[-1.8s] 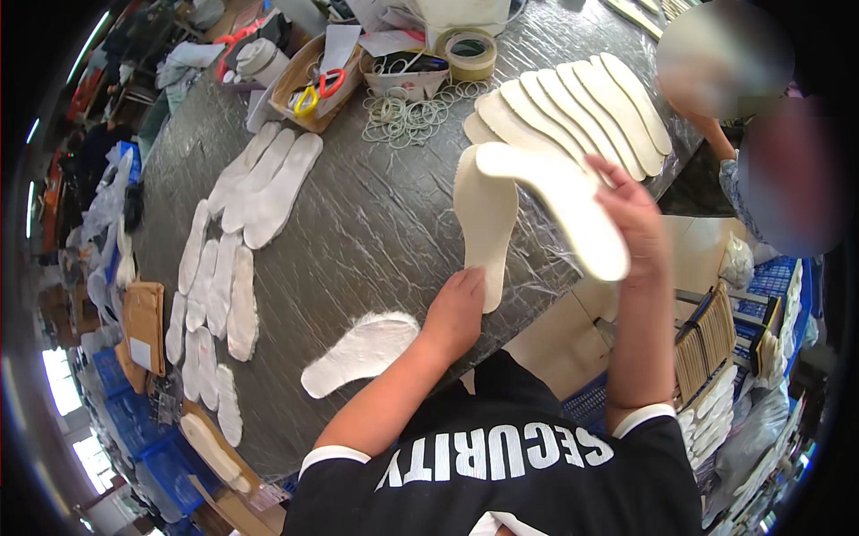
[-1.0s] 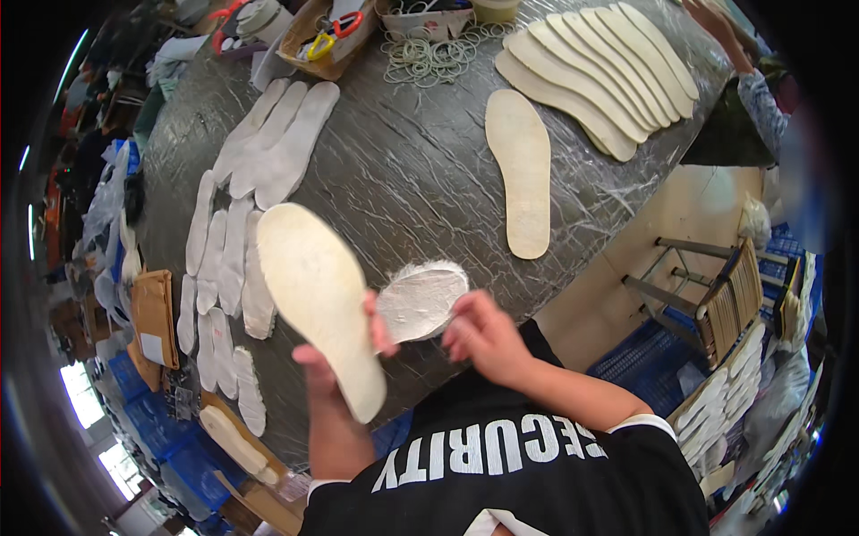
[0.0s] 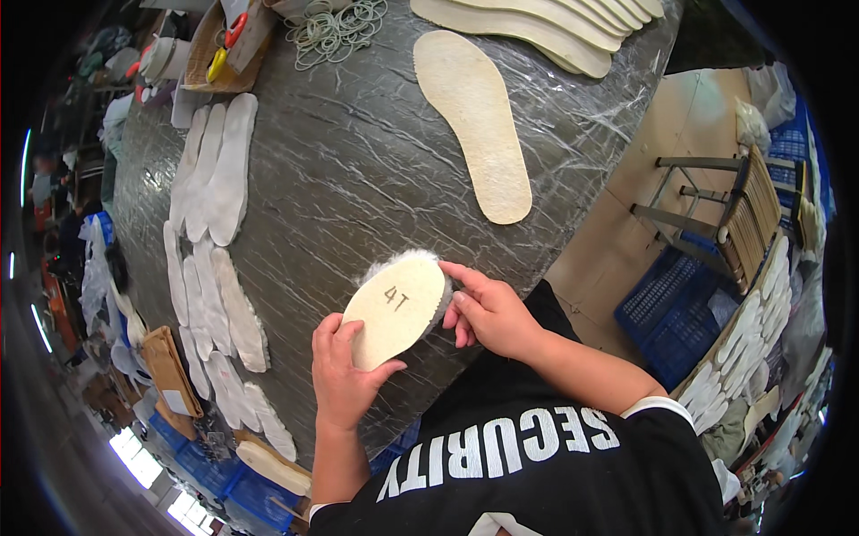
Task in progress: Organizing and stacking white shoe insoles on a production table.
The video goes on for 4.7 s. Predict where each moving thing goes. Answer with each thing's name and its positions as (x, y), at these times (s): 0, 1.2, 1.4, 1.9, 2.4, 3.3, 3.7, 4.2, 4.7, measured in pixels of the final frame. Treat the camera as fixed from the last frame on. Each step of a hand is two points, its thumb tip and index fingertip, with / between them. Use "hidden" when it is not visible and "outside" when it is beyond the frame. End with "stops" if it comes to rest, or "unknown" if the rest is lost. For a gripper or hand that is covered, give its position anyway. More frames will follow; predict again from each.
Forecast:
cream foam insole marked 4T: (392, 316) (398, 327) (407, 307) (297, 403) (300, 392) (345, 376) (349, 381) (354, 377) (363, 372)
white fleece insole liner: (424, 259) (352, 329) (334, 357) (357, 336) (327, 348) (347, 358) (350, 361) (355, 350) (361, 351)
left hand: (402, 367)/(356, 326) (345, 394)/(326, 367) (338, 395)/(326, 380) (349, 353)/(355, 352) (345, 364)/(349, 362) (374, 386)/(359, 370) (373, 389)/(353, 375) (374, 374)/(365, 373) (371, 369)/(366, 370)
right hand: (455, 299)/(438, 269) (418, 350)/(354, 300) (366, 383)/(329, 358) (354, 353)/(347, 348) (360, 328)/(361, 322) (375, 358)/(349, 349) (382, 351)/(349, 346) (376, 348)/(342, 335) (375, 342)/(369, 335)

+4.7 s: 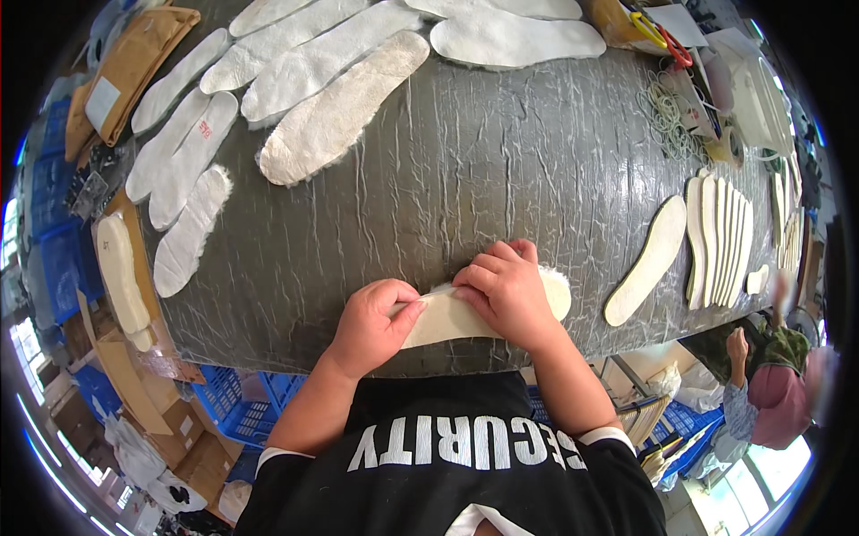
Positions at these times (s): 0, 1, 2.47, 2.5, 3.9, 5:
cream foam insole marked 4T: (454, 318) (460, 298) hidden hidden (125, 280) (125, 280)
white fleece insole liner: (443, 288) (482, 329) (450, 283) (449, 283) hidden hidden
cream foam insole marked 4T: (650, 260) (650, 260) (650, 260) (650, 260) (650, 260) (616, 296)
white fleece insole liner: (191, 230) (191, 230) (191, 230) (191, 230) (280, 287) (467, 348)
left hand: (419, 306)/(412, 302) (429, 329)/(429, 316) (436, 315)/(444, 261) (434, 313)/(441, 259) (301, 335)/(307, 330) (623, 248)/(621, 277)
right hand: (460, 293)/(464, 283) (505, 326)/(450, 305) (446, 345)/(451, 264) (447, 342)/(452, 262) (435, 340)/(438, 320) (575, 339)/(578, 315)

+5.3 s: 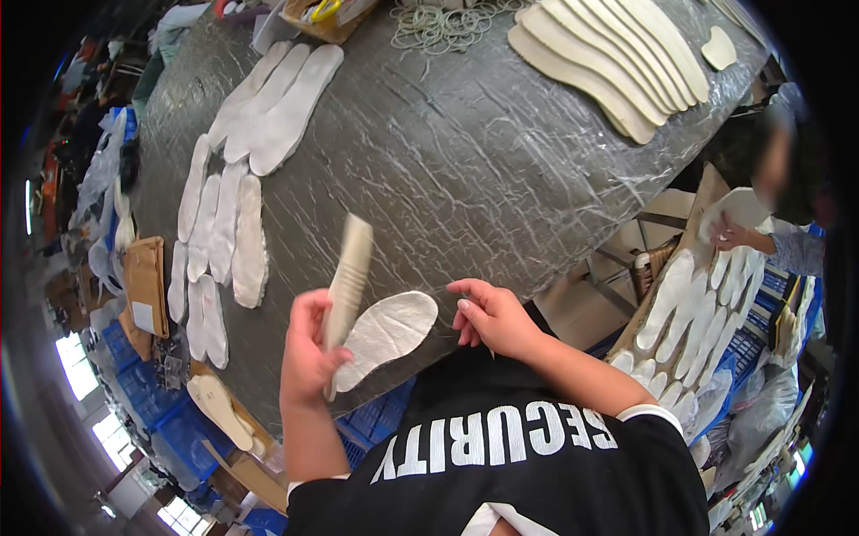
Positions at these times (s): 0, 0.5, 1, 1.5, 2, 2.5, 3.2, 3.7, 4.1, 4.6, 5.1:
cream foam insole marked 4T: (348, 288) (383, 336) (388, 333) (389, 328) (390, 328) (374, 334) (373, 344) (374, 328) (358, 337) (355, 360) (362, 359)
white fleece insole liner: (384, 335) (428, 299) (429, 294) (389, 324) (351, 352) (318, 376) (350, 338) (333, 352) (335, 361) (337, 364) (331, 366)
left hand: (346, 356)/(339, 300) (391, 383)/(355, 347) (394, 378)/(359, 343) (390, 373)/(360, 338) (391, 368)/(362, 335) (394, 374)/(365, 339) (348, 370)/(342, 367) (340, 368)/(338, 362) (333, 370)/(340, 364) (339, 364)/(343, 365) (341, 368)/(345, 366)
right hand: (461, 305)/(449, 294) (451, 313)/(436, 299) (450, 309)/(433, 306) (448, 311)/(429, 305) (444, 315)/(427, 306) (419, 354)/(381, 309) (439, 352)/(400, 306) (367, 372)/(336, 344) (354, 367)/(342, 362) (354, 363)/(345, 356) (357, 356)/(354, 347)

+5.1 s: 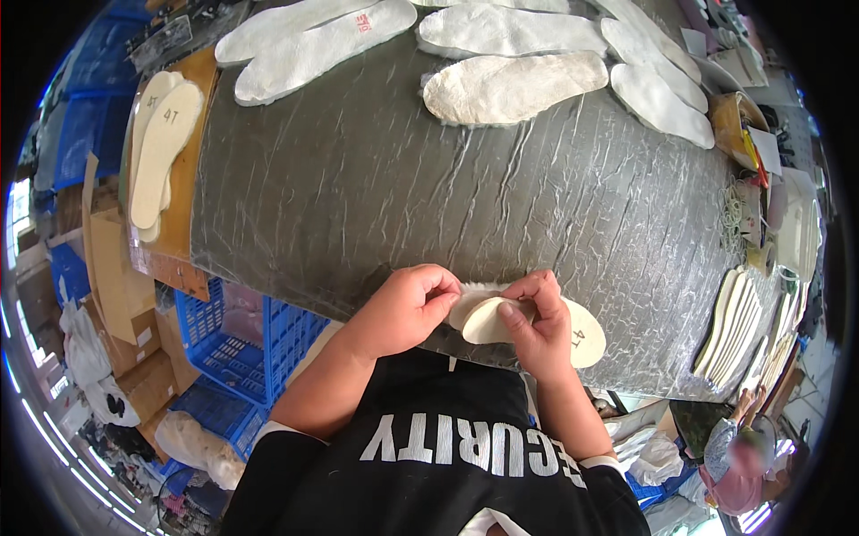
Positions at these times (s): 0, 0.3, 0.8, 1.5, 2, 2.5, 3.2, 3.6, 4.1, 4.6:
cream foam insole marked 4T: (503, 322) (503, 324) (505, 324) (532, 324) (503, 319) (507, 311) (556, 308) (559, 309) (531, 282) (519, 282)
white fleece insole liner: (472, 297) (480, 293) (490, 291) (479, 285) (508, 288) (518, 297) (534, 313) (537, 324) hidden hidden
left hand: (450, 295)/(454, 296) (463, 300)/(467, 302) (470, 303)/(474, 306) (464, 311)/(463, 294) (471, 346)/(498, 295) (468, 332)/(491, 283) (502, 309)/(521, 294) (502, 314)/(526, 303) (496, 312)/(515, 278) (500, 306)/(525, 252)
right hand: (497, 311)/(506, 302) (500, 311)/(511, 305) (503, 309)/(513, 304) (491, 307)/(504, 293) (475, 360)/(515, 297) (523, 348)/(528, 301) (535, 326)/(545, 314) (540, 331)/(540, 310) (525, 338)/(568, 277) (525, 310)/(563, 260)

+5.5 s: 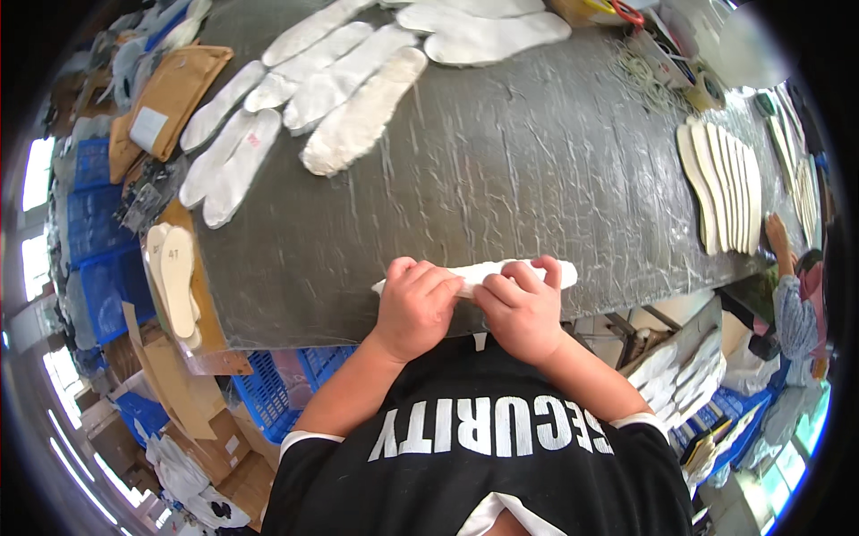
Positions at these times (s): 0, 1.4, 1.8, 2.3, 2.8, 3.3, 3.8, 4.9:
cream foam insole marked 4T: (470, 291) (180, 278) stops
off-white fleece insole liner: (362, 113) (388, 126) (567, 246) (651, 268) (709, 255) (709, 255) (709, 255) (669, 248)
cream foam insole marked 4T: hidden hidden (773, 212) (777, 222) (765, 215) (809, 244) (644, 206) (607, 253)
left hand: (455, 300)/(459, 289) (380, 191)/(373, 183) (520, 254)/(524, 246) (559, 210)/(569, 206) (694, 256)/(710, 250) (748, 191)/(733, 195) (605, 265)/(576, 183) (527, 284)/(543, 214)
right hand: (482, 302)/(484, 297) (448, 256)/(449, 241) (583, 257)/(583, 236) (743, 258)/(749, 244) (734, 254)/(731, 246) (734, 279)/(747, 259) (605, 284)/(605, 260) (593, 265)/(587, 251)

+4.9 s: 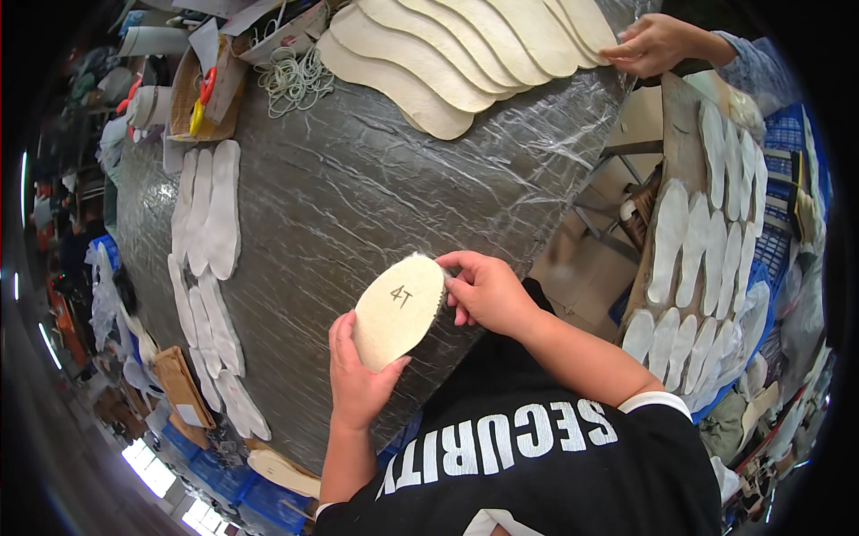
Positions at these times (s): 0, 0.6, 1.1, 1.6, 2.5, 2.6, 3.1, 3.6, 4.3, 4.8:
off-white fleece insole liner: (420, 255) (427, 257) (431, 257) (414, 258) (379, 291) (377, 291) (361, 303) (358, 376) stops
cream foam insole marked 4T: (396, 312) (400, 312) (403, 310) (392, 313) (324, 315) (337, 318) (289, 364) (273, 425) (298, 433) (297, 435)
left hand: (402, 362)/(351, 315) (403, 359)/(354, 311) (402, 357)/(357, 306) (405, 362)/(357, 314) (372, 343)/(369, 341) (373, 340)/(371, 338) (359, 376)/(351, 352) (370, 381)/(377, 373) (368, 382)/(373, 376) (366, 385)/(372, 379)
right hand: (446, 282)/(435, 270) (453, 279)/(432, 269) (454, 280)/(447, 257) (449, 287)/(445, 259) (484, 287)/(481, 259) (476, 294)/(468, 259) (381, 373)/(349, 359) (378, 380)/(367, 376) (370, 363)/(367, 356) (371, 362)/(367, 355)

